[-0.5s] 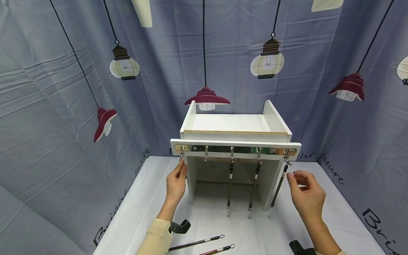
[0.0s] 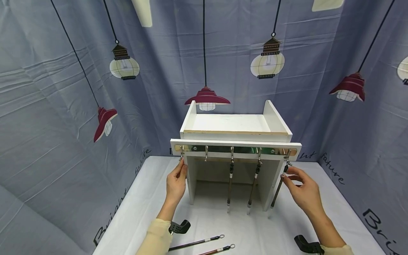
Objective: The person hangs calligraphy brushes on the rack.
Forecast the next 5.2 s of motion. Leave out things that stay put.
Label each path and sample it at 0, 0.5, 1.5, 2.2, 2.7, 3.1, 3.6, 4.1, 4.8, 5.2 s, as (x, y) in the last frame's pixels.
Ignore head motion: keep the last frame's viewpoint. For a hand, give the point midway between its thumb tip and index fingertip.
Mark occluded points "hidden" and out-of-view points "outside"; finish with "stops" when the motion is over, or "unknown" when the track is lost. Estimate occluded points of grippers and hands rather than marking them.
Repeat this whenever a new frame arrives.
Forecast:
left hand: (190, 162) (190, 162) (191, 167) (193, 186) (202, 203) (209, 215) (211, 224) (214, 229) (216, 235) (217, 239)
right hand: (291, 172) (282, 171) stops

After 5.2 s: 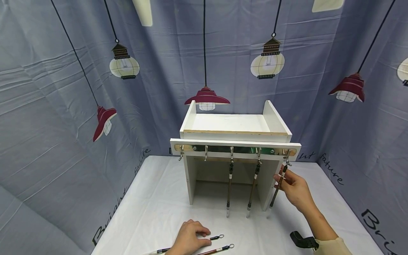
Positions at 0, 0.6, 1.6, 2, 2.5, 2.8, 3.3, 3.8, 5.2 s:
black calligraphy brush: (190, 244) (190, 241) (187, 227) (188, 219) (189, 216) (190, 211) (192, 207) (194, 204) (198, 193)
left hand: (217, 239) (216, 238) (213, 216) (212, 208) (212, 204) (211, 200) (211, 193) (210, 188) (207, 177)

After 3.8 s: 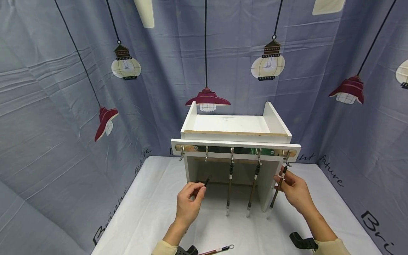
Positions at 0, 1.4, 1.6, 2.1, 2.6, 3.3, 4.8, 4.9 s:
black calligraphy brush: (194, 203) (198, 192) (198, 193) (200, 193) (201, 193) (202, 192) (207, 186) (207, 186)
left hand: (211, 188) (208, 177) (208, 177) (208, 176) (209, 175) stops

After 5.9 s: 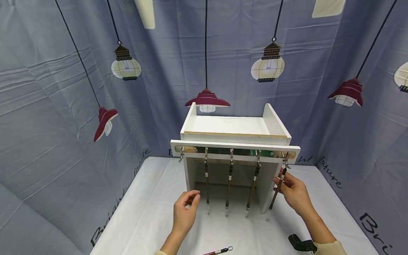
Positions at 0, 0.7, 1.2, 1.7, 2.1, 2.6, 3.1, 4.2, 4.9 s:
reddish-brown calligraphy brush: (208, 254) (208, 254) (208, 254) (208, 254) (208, 254) (208, 254) (220, 251) (205, 248) (199, 241)
left hand: (205, 194) (210, 216) (216, 229) (221, 237) (224, 242) (225, 246) (224, 250) (226, 244) (227, 228)

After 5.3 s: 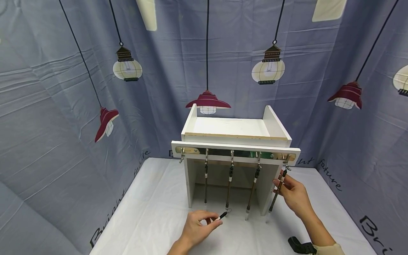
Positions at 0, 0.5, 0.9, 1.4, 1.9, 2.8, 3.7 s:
reddish-brown calligraphy brush: (201, 232) (198, 222) (194, 212) (189, 203) (180, 195) (177, 195) (184, 187)
left hand: (226, 221) (221, 207) (215, 196) (204, 184) (190, 174) (188, 175) (191, 172)

